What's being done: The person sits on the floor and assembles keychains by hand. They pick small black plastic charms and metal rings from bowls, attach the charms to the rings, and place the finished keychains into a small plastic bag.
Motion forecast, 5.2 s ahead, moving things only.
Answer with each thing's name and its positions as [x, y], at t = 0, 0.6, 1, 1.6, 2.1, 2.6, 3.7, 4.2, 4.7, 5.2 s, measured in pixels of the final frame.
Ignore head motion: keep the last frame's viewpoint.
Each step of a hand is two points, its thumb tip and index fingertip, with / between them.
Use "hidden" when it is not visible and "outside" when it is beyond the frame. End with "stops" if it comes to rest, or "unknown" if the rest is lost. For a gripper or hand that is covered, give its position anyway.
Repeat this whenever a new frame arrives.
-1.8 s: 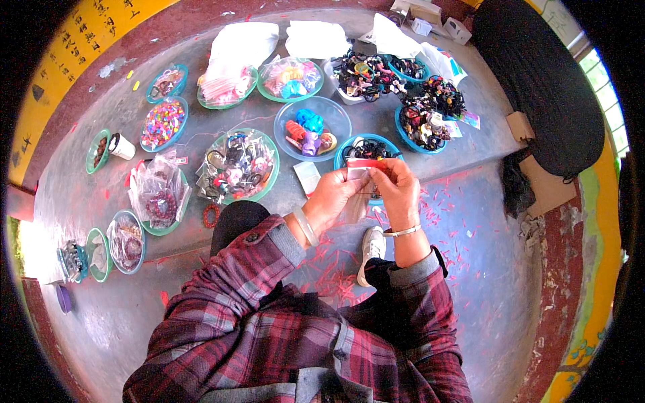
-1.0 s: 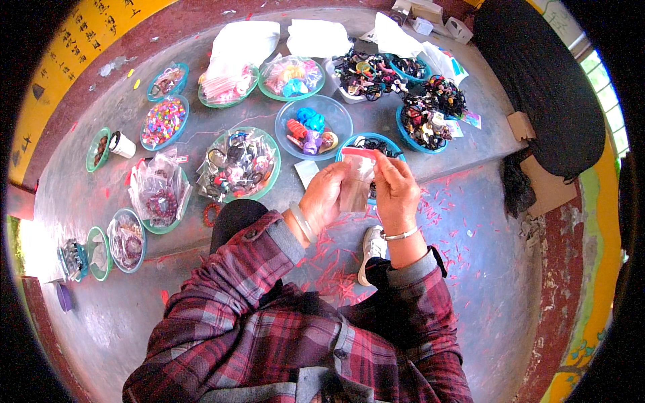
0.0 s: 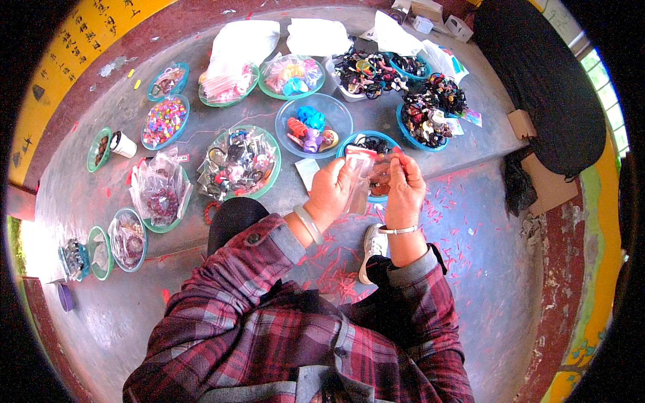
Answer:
small clear zip bag with red strip: [375, 173] [380, 163] [378, 169] [379, 167] [377, 162] [372, 164] [373, 154] [372, 153] [369, 157] [366, 154]
stack of small clear zip bags: [356, 184] [325, 169] [317, 180] [307, 164] stops
left hand: [352, 161]/[358, 163] [315, 157]/[324, 165] [307, 174]/[310, 175] [426, 301]/[448, 294] outside [362, 159]/[361, 142] [372, 168]/[373, 170] [370, 169]/[370, 170] [363, 158]/[368, 159] [360, 156]/[365, 158]
right hand: [395, 161]/[391, 152] [409, 161]/[408, 151] [404, 162]/[400, 153] [405, 159]/[399, 157] [393, 161]/[385, 158] [385, 168]/[379, 163] [379, 175]/[378, 176] [374, 178]/[373, 176] [373, 179]/[370, 175] [368, 177]/[369, 175]

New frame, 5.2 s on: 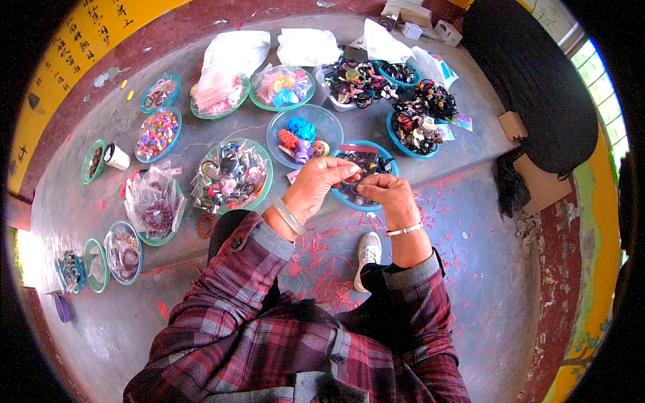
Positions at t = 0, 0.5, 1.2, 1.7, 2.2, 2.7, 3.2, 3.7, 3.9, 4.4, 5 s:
small clear zip bag with red strip: [357, 165] [358, 167] [359, 166] [358, 166] [358, 165] [353, 159] [355, 151] [363, 161] [363, 160] [359, 161] [361, 166]
left hand: [351, 167]/[356, 169] [354, 170]/[360, 170] [356, 171]/[359, 171] [356, 171]/[359, 170] [355, 169]/[360, 166] [345, 157]/[349, 155] [352, 166]/[362, 172] [362, 175]/[366, 176] [361, 174]/[364, 174] [357, 170]/[361, 168] [353, 170]/[358, 172]
right hand: [360, 188]/[360, 185] [359, 188]/[364, 188] [358, 188]/[357, 188] [359, 186]/[358, 186] [357, 189]/[360, 187] [364, 185]/[366, 183] [360, 183]/[368, 175] [373, 177]/[372, 177] [369, 178]/[369, 179] [362, 178]/[362, 176] [373, 177]/[371, 163]

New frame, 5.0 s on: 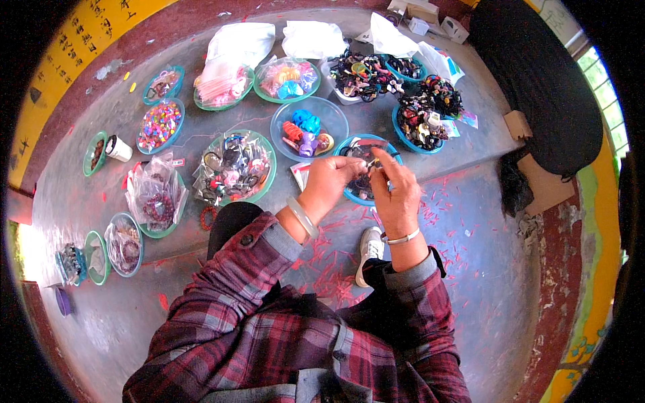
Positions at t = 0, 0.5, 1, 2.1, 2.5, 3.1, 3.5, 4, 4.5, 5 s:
small clear zip bag with red strip: [367, 159] [367, 161] [361, 156] [362, 156] [355, 150] [359, 151] [368, 164] [369, 170] [368, 175] [367, 178]
left hand: [359, 164]/[363, 165] [362, 168]/[369, 165] [353, 157]/[358, 154] [366, 176]/[374, 179] [359, 164]/[360, 162] [351, 157]/[357, 155] [356, 166]/[359, 164] [358, 175]/[362, 169] [364, 185]/[369, 177] [364, 191]/[370, 179]
right hand: [378, 171]/[377, 157] [374, 175]/[373, 161] [370, 172]/[372, 161] [367, 177]/[348, 184] [366, 176]/[362, 173] [360, 177]/[357, 174] [390, 168]/[393, 158] [376, 177]/[376, 167] [370, 183]/[369, 176] [368, 187]/[365, 181]

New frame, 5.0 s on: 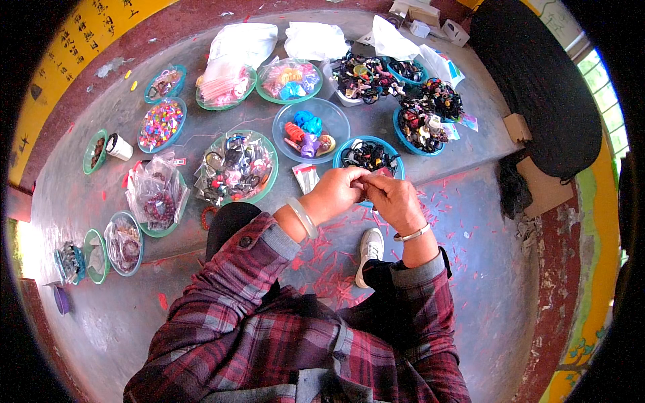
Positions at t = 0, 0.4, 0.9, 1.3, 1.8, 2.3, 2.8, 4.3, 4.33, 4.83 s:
small clear zip bag with red strip: [369, 179] [369, 176] [365, 174] [355, 160] [342, 142] [342, 141] [342, 139] [355, 155] [355, 157] [359, 160]
colorful hair tie with charms: hidden hidden hidden hidden hidden hidden hidden [407, 143] [407, 145] [391, 158]
left hand: [366, 192]/[372, 180] [367, 186]/[375, 175] [363, 171]/[368, 168] [351, 165]/[357, 167] [345, 141]/[354, 136] [342, 138]/[349, 137] [343, 136]/[350, 134] [353, 145]/[363, 146] [354, 148]/[365, 149] [358, 153]/[372, 156]
right hand: [370, 188]/[367, 182] [372, 187]/[366, 173] [371, 180]/[370, 165] [360, 190]/[356, 151] [411, 160]/[415, 140] [394, 167]/[392, 168] [356, 173]/[357, 174] [419, 132]/[413, 134] [420, 133]/[415, 135] [412, 151]/[401, 146]

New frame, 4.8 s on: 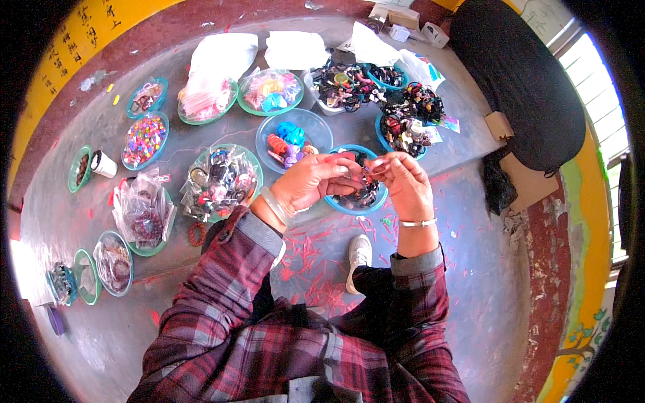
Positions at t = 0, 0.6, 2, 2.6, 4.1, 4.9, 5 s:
small clear zip bag with red strip: [345, 173] [338, 172] [339, 181] [353, 192] [347, 195] stops
colorful hair tie with charms: [376, 169] [359, 179] [384, 188] [362, 182] stops
left hand: [343, 166]/[358, 168] [323, 160]/[343, 165] [343, 174]/[348, 176] [352, 188]/[357, 197] [352, 182]/[354, 197] [355, 180]/[362, 187] [354, 177]/[363, 185]
right hand: [397, 162]/[386, 158] [366, 180]/[366, 157] [387, 177]/[382, 178] [369, 174]/[364, 170] [363, 182]/[357, 174] [362, 187]/[356, 173] [363, 186]/[359, 169]

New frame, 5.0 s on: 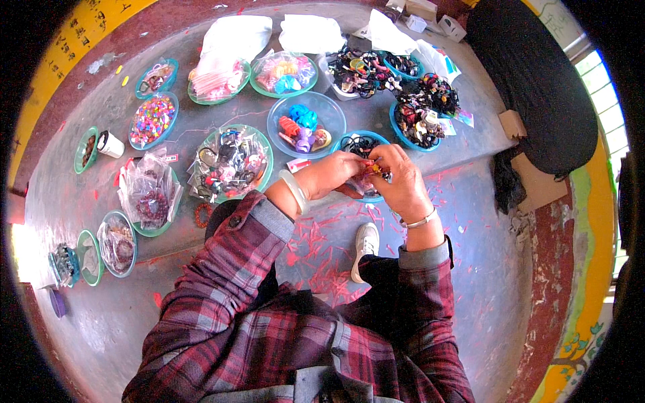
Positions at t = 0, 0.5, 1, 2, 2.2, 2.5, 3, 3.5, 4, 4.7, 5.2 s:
small clear zip bag with red strip: [360, 180] [362, 177] [360, 173] [360, 167] [360, 172] stops
colorful hair tie with charms: [376, 169] [369, 171] [365, 172] [371, 167] [370, 169] [370, 174] [368, 178] [366, 177] [366, 173] [365, 181] [362, 179]
left hand: [368, 162]/[377, 171] [366, 164]/[377, 165] [360, 150]/[373, 158] [356, 147]/[370, 152] [359, 153]/[371, 159] [362, 158]/[373, 165] [365, 162]/[373, 166] [364, 161]/[374, 164] [357, 150]/[372, 158] [365, 169]/[376, 163] [364, 156]/[376, 163]
right hand: [377, 172]/[374, 155] [381, 169]/[379, 160] [390, 170]/[378, 157] [398, 155]/[392, 159] [396, 156]/[389, 155] [386, 164]/[382, 156] [382, 167]/[381, 162] [382, 168]/[378, 159] [386, 174]/[381, 158] [382, 167]/[378, 161] [386, 160]/[387, 149]

